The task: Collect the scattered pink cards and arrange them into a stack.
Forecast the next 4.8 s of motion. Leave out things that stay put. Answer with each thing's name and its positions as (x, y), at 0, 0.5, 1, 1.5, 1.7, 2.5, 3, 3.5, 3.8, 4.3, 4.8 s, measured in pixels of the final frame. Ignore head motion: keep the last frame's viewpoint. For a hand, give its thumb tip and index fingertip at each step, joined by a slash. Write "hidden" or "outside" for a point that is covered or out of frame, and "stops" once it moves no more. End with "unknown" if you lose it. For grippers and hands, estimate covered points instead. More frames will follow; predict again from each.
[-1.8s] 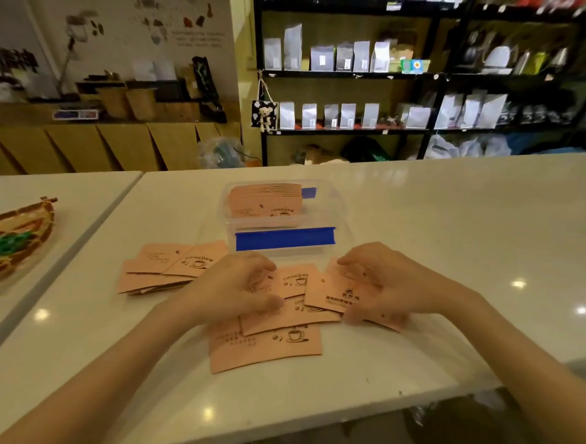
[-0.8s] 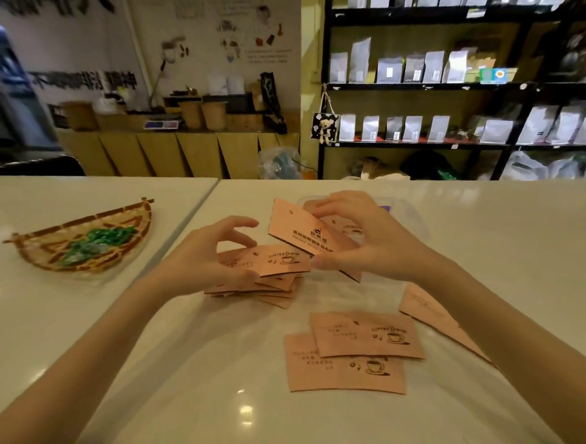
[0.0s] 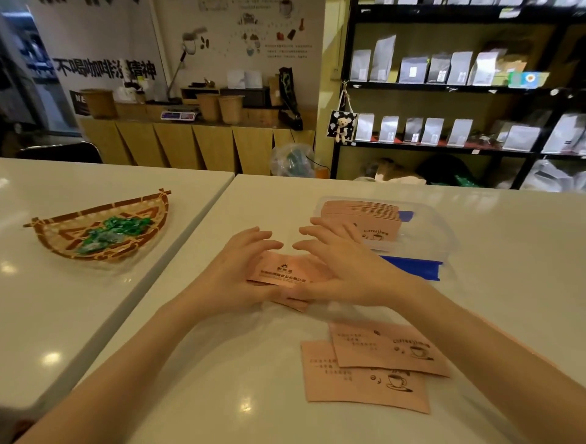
pink card with coffee cup print: (389, 347) (389, 347) (391, 345) (385, 255) (329, 234) (301, 271) (305, 277) (305, 277) (305, 277) (305, 277) hidden
pink card with coffee cup print: (364, 381) (364, 381) (364, 381) (326, 309) (283, 259) hidden hidden hidden hidden hidden hidden
pink card with coffee cup print: (476, 336) (476, 336) (476, 336) (476, 336) (476, 336) (476, 336) (476, 336) (478, 337) (462, 313) (321, 247) (274, 269)
left hand: (294, 292)/(289, 240) (367, 413)/(365, 291) (361, 413)/(337, 345) (313, 332)/(305, 270) (267, 279)/(262, 234) (306, 295)/(300, 250) (482, 360)/(487, 294) (474, 351)/(470, 296) (454, 334)/(454, 268) (309, 270)/(301, 203) (262, 287)/(260, 237)
right hand: (287, 287)/(287, 240) (393, 374)/(374, 303) (392, 372)/(380, 319) (373, 273)/(383, 241) (322, 255)/(325, 220) (320, 288)/(313, 246) (485, 341)/(479, 296) (492, 367)/(491, 317) (485, 348)/(474, 289) (332, 274)/(328, 220) (281, 289)/(279, 248)

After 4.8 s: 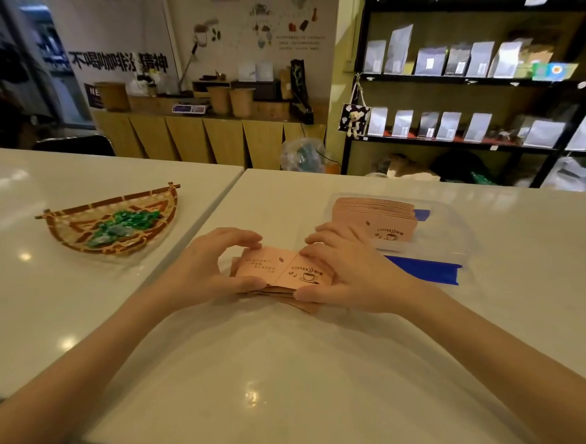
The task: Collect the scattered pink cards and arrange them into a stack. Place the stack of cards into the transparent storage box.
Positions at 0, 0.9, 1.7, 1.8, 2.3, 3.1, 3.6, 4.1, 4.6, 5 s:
stack of pink cards: (279, 287) (288, 274) (348, 300) (370, 304) (378, 319) (387, 311) (389, 309) (387, 309) (387, 312) (400, 252)
left hand: (271, 288)/(270, 235) (266, 278)/(276, 260) (321, 312)/(329, 257) (346, 314)/(355, 256) (348, 331)/(358, 270) (366, 333)/(352, 281) (372, 334)/(335, 243) (361, 329)/(336, 249) (345, 315)/(352, 282) (358, 256)/(363, 223)
right hand: (291, 290)/(290, 247) (290, 274)/(292, 267) (342, 299)/(344, 274) (361, 302)/(362, 279) (390, 338)/(382, 286) (388, 332)/(395, 276) (398, 342)/(400, 274) (391, 335)/(399, 270) (410, 317)/(399, 281) (429, 256)/(414, 225)

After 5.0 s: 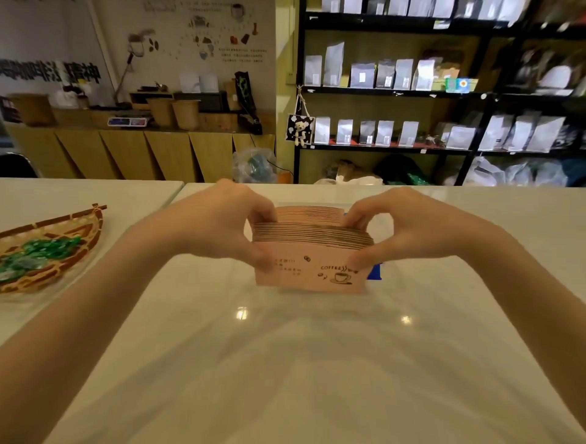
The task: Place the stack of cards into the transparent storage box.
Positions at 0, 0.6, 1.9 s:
stack of pink cards: (311, 258) (310, 228) (308, 239)
left hand: (281, 265)/(286, 232) (284, 235)/(283, 211) (282, 233)/(281, 219)
right hand: (343, 258)/(332, 230) (327, 229)/(325, 209) (320, 232)/(322, 218)

